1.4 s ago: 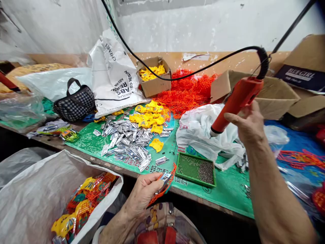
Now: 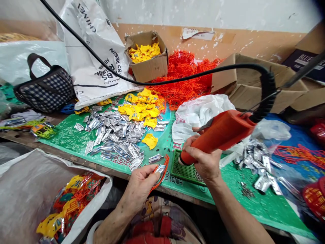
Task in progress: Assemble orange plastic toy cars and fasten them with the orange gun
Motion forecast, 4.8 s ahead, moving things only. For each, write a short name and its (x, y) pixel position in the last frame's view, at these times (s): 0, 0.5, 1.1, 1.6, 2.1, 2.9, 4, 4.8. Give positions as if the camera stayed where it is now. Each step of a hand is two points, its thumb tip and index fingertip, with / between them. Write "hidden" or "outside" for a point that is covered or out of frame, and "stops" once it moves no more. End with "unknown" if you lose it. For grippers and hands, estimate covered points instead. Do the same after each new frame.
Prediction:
orange electric screwdriver gun: (217, 136) (216, 138) (264, 146) (238, 146) (236, 148) (222, 138) (215, 140) (224, 144)
left hand: (165, 171)/(169, 172) (166, 173)/(170, 175) (169, 174)/(172, 174) (170, 172)/(172, 174) (170, 173)/(173, 173) (164, 163)/(165, 162) (166, 162)/(161, 165) (168, 164)/(163, 164)
right hand: (186, 146)/(191, 136) (183, 148)/(189, 146) (199, 154)/(211, 122) (186, 157)/(196, 132) (179, 160)/(189, 137) (188, 147)/(193, 145) (184, 147)/(189, 147) (176, 159)/(185, 128)

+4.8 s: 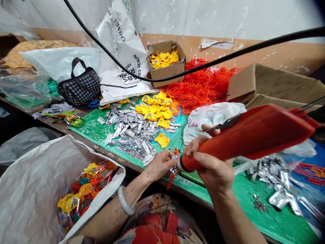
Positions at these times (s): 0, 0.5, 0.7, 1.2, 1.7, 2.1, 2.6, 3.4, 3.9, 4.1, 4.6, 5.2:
orange plastic toy car frame: (173, 170) (174, 170) (174, 169) (175, 165) (181, 162) (190, 170) (184, 171) (169, 167) (152, 159) (145, 158) (143, 158) (144, 155)
orange electric screwdriver gun: (244, 138) (243, 138) (239, 142) (268, 144) (283, 107) stops
bunch of silver plastic pieces: hidden hidden hidden hidden hidden (276, 187) (210, 180) (178, 168) (179, 166) (180, 165) (167, 167) (165, 167)
right hand: (193, 153)/(204, 128) (188, 154)/(194, 138) (184, 157)/(188, 151) (194, 153)/(198, 150) (252, 161)/(250, 152) (275, 191)/(280, 186) (220, 195)/(210, 177) (177, 168)/(175, 173) (175, 167)/(178, 170) (175, 165)/(176, 159) (169, 166)/(162, 160) (166, 155)/(167, 159)

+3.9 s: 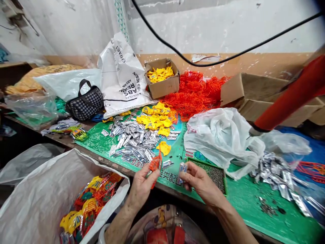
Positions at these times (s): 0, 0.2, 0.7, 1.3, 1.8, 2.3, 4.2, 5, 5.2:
orange plastic toy car frame: (155, 167) (148, 166) (147, 166) (148, 163) (151, 164) (157, 164) (155, 161) (149, 154) (149, 155)
bunch of silver plastic pieces: (182, 172) (182, 171) (170, 174) stops
silver plastic side piece: hidden hidden hidden hidden (164, 165) (166, 161) (162, 156) (167, 162) (170, 164)
left hand: (160, 170)/(162, 161) (153, 167)/(155, 159) (151, 165)/(152, 159) (153, 165)/(153, 161) (155, 167)/(156, 161) (162, 168)/(163, 160) (161, 163)/(161, 155) (155, 159)/(153, 152) (153, 159)/(153, 154)
right hand: (178, 173)/(181, 176) (178, 172)/(178, 166) (172, 173)/(165, 167) (169, 162)/(170, 166) (170, 167)/(169, 166) (168, 165)/(173, 163) (164, 155)/(166, 158) (170, 162)/(167, 159) (177, 151)/(173, 149)

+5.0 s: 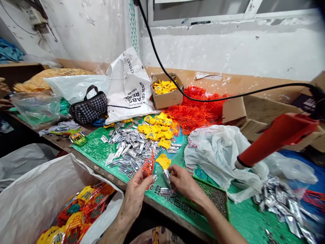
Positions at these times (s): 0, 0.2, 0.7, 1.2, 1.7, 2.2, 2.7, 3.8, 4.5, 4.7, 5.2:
orange plastic toy car frame: (149, 168) (149, 169) (147, 168) (151, 171) (172, 185) (177, 186) (181, 186) (190, 192) (187, 193) (188, 191) (187, 188)
silver plastic side piece: hidden hidden (172, 148) (167, 169) (174, 184) (181, 192) (187, 203) (191, 212) (188, 213) (187, 211) (185, 207)
left hand: (155, 174)/(153, 166) (154, 174)/(153, 168) (151, 173)/(152, 166) (155, 170)/(159, 170) (173, 187)/(178, 188) (180, 201)/(184, 189) (170, 202)/(187, 194) (173, 203)/(188, 203) (173, 203)/(187, 206) (172, 201)/(186, 205) (173, 198)/(181, 200)
right hand: (170, 178)/(166, 174) (178, 166)/(173, 163) (170, 152)/(170, 148) (167, 172)/(169, 174) (174, 183)/(178, 183) (186, 190)/(184, 190) (194, 207)/(193, 207) (199, 218)/(198, 209) (197, 218)/(194, 209) (194, 214)/(189, 205) (192, 208)/(190, 199)

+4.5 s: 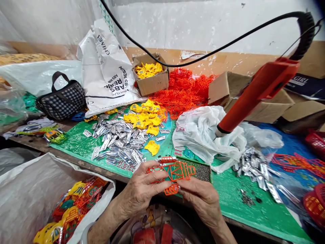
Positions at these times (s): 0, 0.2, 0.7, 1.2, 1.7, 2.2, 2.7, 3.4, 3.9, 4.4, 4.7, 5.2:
orange plastic toy car frame: (172, 173) (172, 171) (172, 168) (172, 169) (172, 169) (172, 167) (171, 166) (165, 178) (164, 189) (155, 184) (153, 180) (163, 186)
orange electric screwdriver gun: (254, 96) (254, 96) (254, 96) (254, 96) (254, 96) (254, 96) (254, 96) (254, 96) (254, 96) (252, 104) (249, 103) (219, 135)
silver plastic side piece: (172, 190) (172, 188) (170, 185) (169, 182) (170, 180) (171, 179) (172, 178) (164, 193) (165, 179) (152, 176) (148, 171) (162, 176)
left hand: (159, 184)/(172, 185) (159, 182)/(171, 183) (159, 179)/(165, 180) (156, 180)/(164, 184) (158, 178)/(165, 181) (159, 180)/(167, 179) (160, 178)/(168, 173) (159, 195)/(165, 201) (170, 184)/(171, 190) (155, 175)/(153, 174) (150, 171)/(149, 169) (168, 178)/(169, 176)
right hand: (180, 193)/(177, 185) (178, 190)/(173, 183) (178, 184)/(176, 178) (176, 185)/(174, 179) (176, 183)/(174, 178) (176, 182)/(175, 176) (177, 180)/(172, 176) (168, 193)/(166, 192) (198, 165)/(197, 158) (230, 106)/(232, 103) (210, 114)/(217, 105) (190, 139)/(193, 139)

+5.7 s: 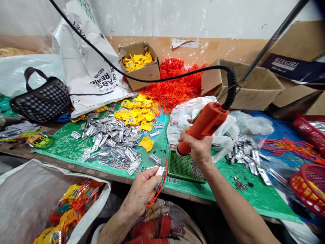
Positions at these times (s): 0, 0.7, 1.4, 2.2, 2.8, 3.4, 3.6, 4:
orange electric screwdriver gun: (202, 128) (201, 129) hidden hidden (221, 146) (202, 135) (198, 136) (197, 136)
left hand: (167, 175)/(168, 177) (168, 176)/(170, 179) (170, 175)/(173, 174) (171, 174)/(174, 178) (174, 179)/(176, 177) (162, 172)/(163, 170) (162, 172)/(161, 170) (162, 171)/(160, 172)
right hand: (181, 134)/(187, 122) (180, 136)/(186, 122) (188, 149)/(198, 119) (182, 152)/(185, 139) (176, 159)/(178, 142) (180, 141)/(188, 123) (178, 142)/(183, 133) (176, 142)/(181, 140)

